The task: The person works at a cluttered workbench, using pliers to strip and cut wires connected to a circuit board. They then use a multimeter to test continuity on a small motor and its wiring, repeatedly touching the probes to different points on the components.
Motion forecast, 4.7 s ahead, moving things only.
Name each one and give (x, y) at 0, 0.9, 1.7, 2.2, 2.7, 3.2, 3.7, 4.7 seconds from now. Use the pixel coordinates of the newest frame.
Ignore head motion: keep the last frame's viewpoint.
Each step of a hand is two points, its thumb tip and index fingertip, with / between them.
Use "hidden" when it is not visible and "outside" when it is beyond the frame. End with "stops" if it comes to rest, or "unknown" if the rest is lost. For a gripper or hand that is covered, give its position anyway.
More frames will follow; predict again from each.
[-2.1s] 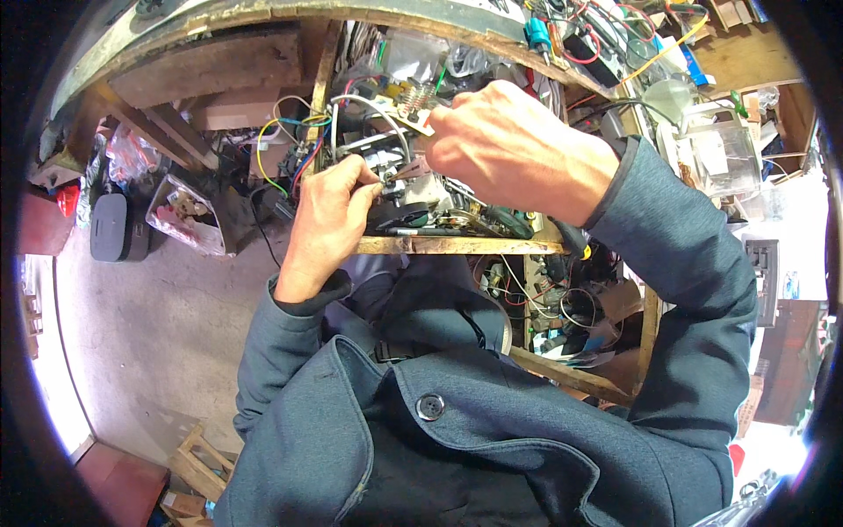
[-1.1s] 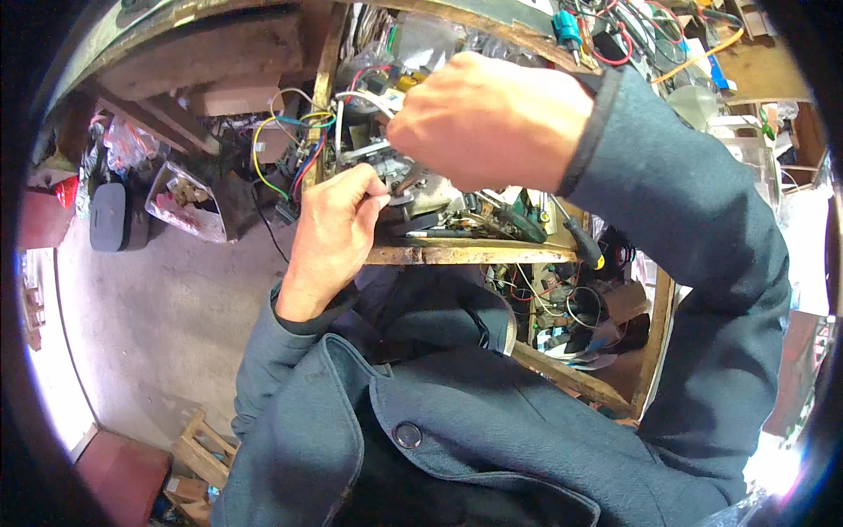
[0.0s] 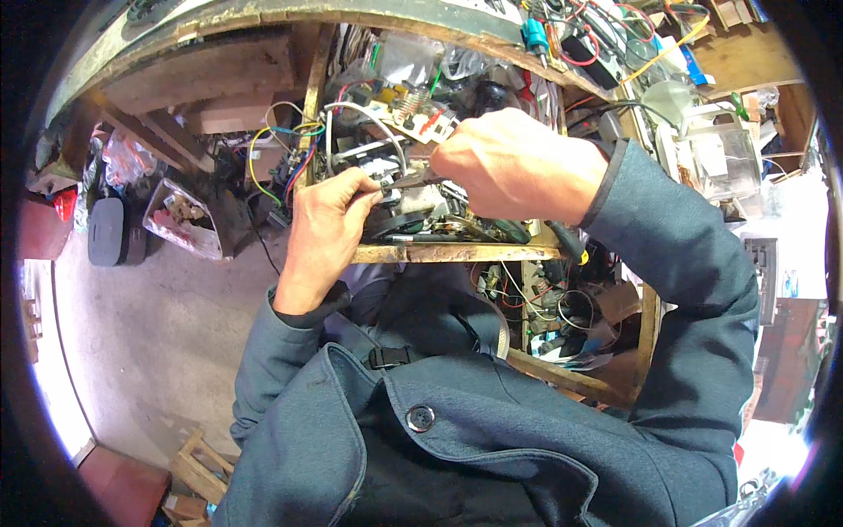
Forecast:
long-nose metal pliers: (420, 178) (424, 176) (405, 182) (409, 174) (405, 175) (401, 176) (397, 177) (395, 180)
small electric motor with black fan: (379, 175) (379, 180) (381, 179) (384, 177) (366, 171) (359, 171) (372, 172) (372, 174)
left hand: (374, 194)/(370, 190) (375, 200)/(373, 195) (375, 201)/(374, 195) (372, 190)/(371, 184) (364, 191)/(361, 178) (358, 192)/(355, 177) (367, 196)/(367, 182) (367, 201)/(365, 185)
right hand: (469, 178)/(473, 171) (481, 172)/(479, 163) (448, 185)/(453, 177) (446, 171)/(455, 166) (416, 181)/(423, 165) (411, 184)/(418, 181) (423, 169)/(434, 163) (423, 165)/(431, 161)

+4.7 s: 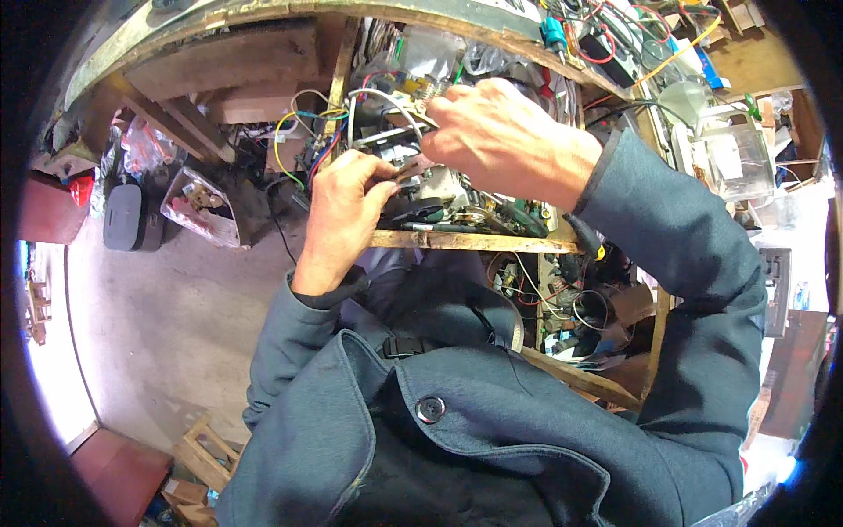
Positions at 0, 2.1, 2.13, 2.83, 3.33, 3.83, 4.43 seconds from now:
long-nose metal pliers: (416, 166) (452, 103) (465, 97) outside (493, 185) (485, 188) hidden
left hand: (388, 187)/(387, 171) (394, 184)/(389, 178) (394, 184)/(390, 178) (394, 180)/(390, 175) (372, 163)/(374, 152) (352, 160)/(353, 144) (360, 166)/(362, 152)
right hand: (444, 152)/(453, 148) (445, 126)/(465, 127) (452, 113)/(472, 116) outside (503, 198)/(520, 189) (486, 196)/(502, 186) (439, 217)/(436, 197)

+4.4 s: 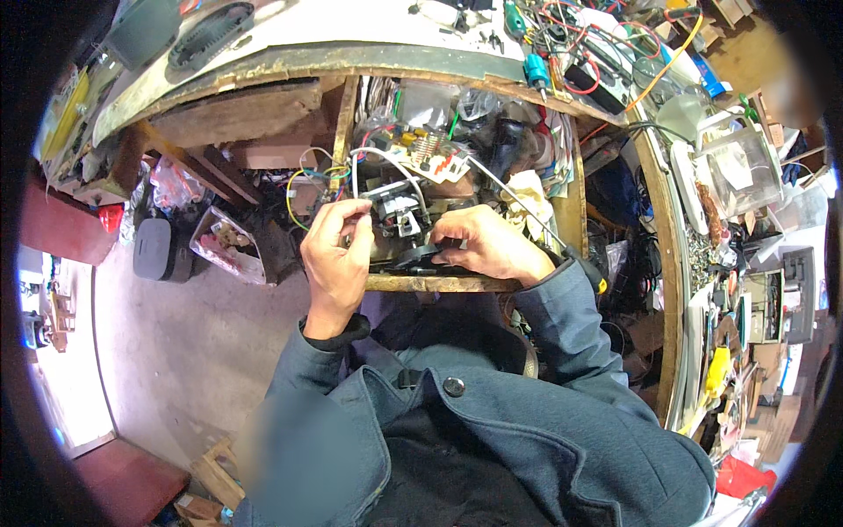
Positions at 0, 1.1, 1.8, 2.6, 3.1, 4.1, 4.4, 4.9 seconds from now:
small electric motor with black fan: (400, 215) (405, 217) (366, 192) (277, 249) (318, 280) (384, 171) (315, 126) (334, 89)
circuit board with colored wires: (433, 159) (427, 142) (408, 150) (400, 213) (400, 213) (400, 213) (381, 217) (362, 222)
left hand: (363, 217)/(364, 204) (391, 192)/(394, 178) (319, 181)/(322, 161) (250, 235)/(276, 209) (299, 236)/(313, 228) (343, 191)/(341, 171) (318, 180)/(314, 168) (317, 212)/(312, 183)
right hand: (441, 260)/(437, 242) (445, 180)/(441, 154) (434, 182)/(430, 171) (364, 266)/(349, 256) (366, 304)/(348, 251) (361, 181)/(395, 128) (380, 143)/(313, 90) (403, 72)/(292, 35)

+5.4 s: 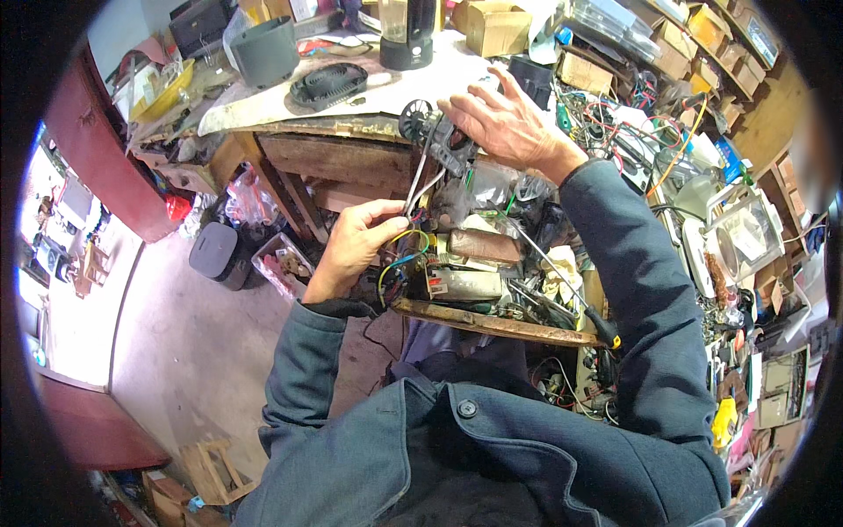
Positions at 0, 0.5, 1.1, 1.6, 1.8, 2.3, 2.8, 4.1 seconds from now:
small electric motor with black fan: (448, 137) (443, 133) (465, 143) (473, 255) (467, 264) (462, 267) hidden hidden
circuit board with colored wires: (429, 267) (427, 268) (304, 229) (331, 240) (353, 233) (361, 219) (375, 217) (389, 207)
left hand: (407, 222)/(413, 207) (406, 224)/(419, 249) (347, 221)/(367, 206) (379, 239)/(385, 219) (398, 246)/(400, 219) (417, 240)/(420, 213) (423, 251)/(425, 242) (364, 206)/(406, 200)
right hand: (471, 127)/(443, 98) (470, 123)/(436, 93) (498, 139)/(467, 104) (497, 254)/(472, 229) (494, 264)/(471, 241) (486, 287)/(460, 259) (424, 235)/(429, 222) (413, 243)/(417, 231)

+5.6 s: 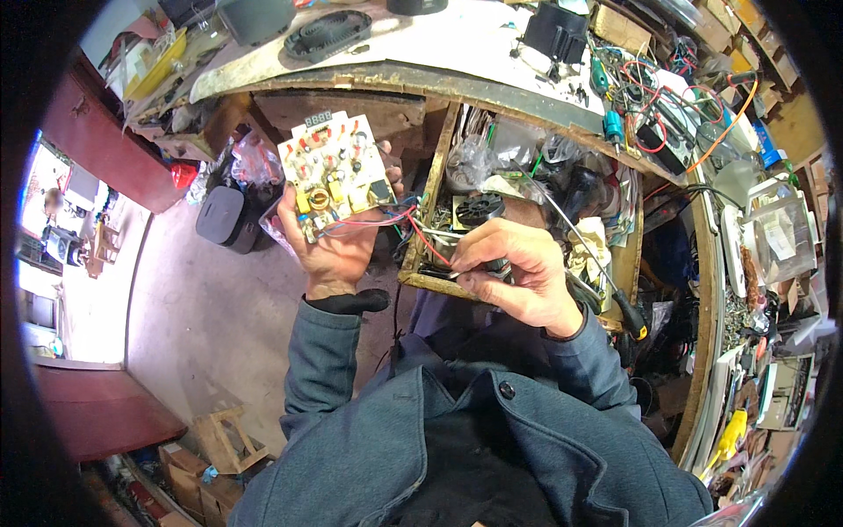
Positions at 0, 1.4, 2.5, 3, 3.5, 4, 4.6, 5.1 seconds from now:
circuit board with colored wires: (335, 171) (344, 177) (351, 178) (369, 180) (379, 196) (324, 190) (316, 173) (310, 174)
left hand: (283, 183)/(352, 136) (301, 172)/(362, 160) (310, 187)/(350, 159) (334, 206)/(369, 171) (376, 239)/(392, 189) (302, 203)/(340, 147) (272, 172)/(327, 131) (270, 168)/(313, 135)
right hand: (466, 283)/(463, 267) (457, 219)/(462, 206) (440, 218)/(443, 204) (428, 226)/(426, 210) (430, 241)/(433, 228) (448, 230)/(451, 219) (420, 252)/(425, 231) (426, 238)/(435, 229)

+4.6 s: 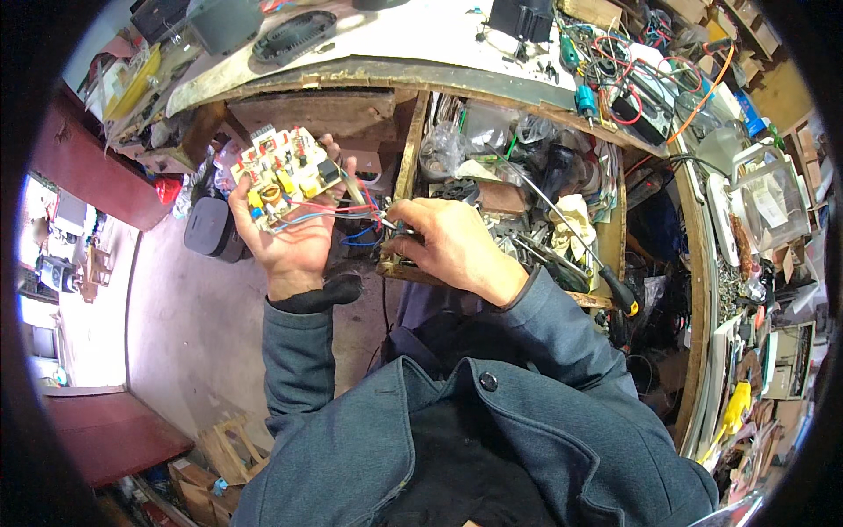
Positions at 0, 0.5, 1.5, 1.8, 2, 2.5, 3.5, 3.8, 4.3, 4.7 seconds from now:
circuit board with colored wires: (286, 173) (281, 175) (295, 150) (299, 149) (300, 146) (346, 123) (367, 152) (340, 169) (342, 188) (354, 212)
left hand: (243, 176)/(295, 130) (241, 172)/(282, 136) (255, 127)/(280, 123) (255, 127)/(285, 119) (269, 118)/(298, 118) (337, 123)/(367, 102) (407, 204)/(412, 190) (387, 188)/(383, 160) (377, 184)/(384, 193) (397, 209)/(401, 217)
right hand: (396, 243)/(400, 221) (401, 227)/(409, 218) (430, 276)/(439, 259) (426, 231)/(430, 208) (409, 229)/(413, 208) (433, 191)/(435, 193) (426, 191)/(430, 196) (418, 204)/(426, 198) (517, 130)/(520, 127) (580, 50)/(579, 49)

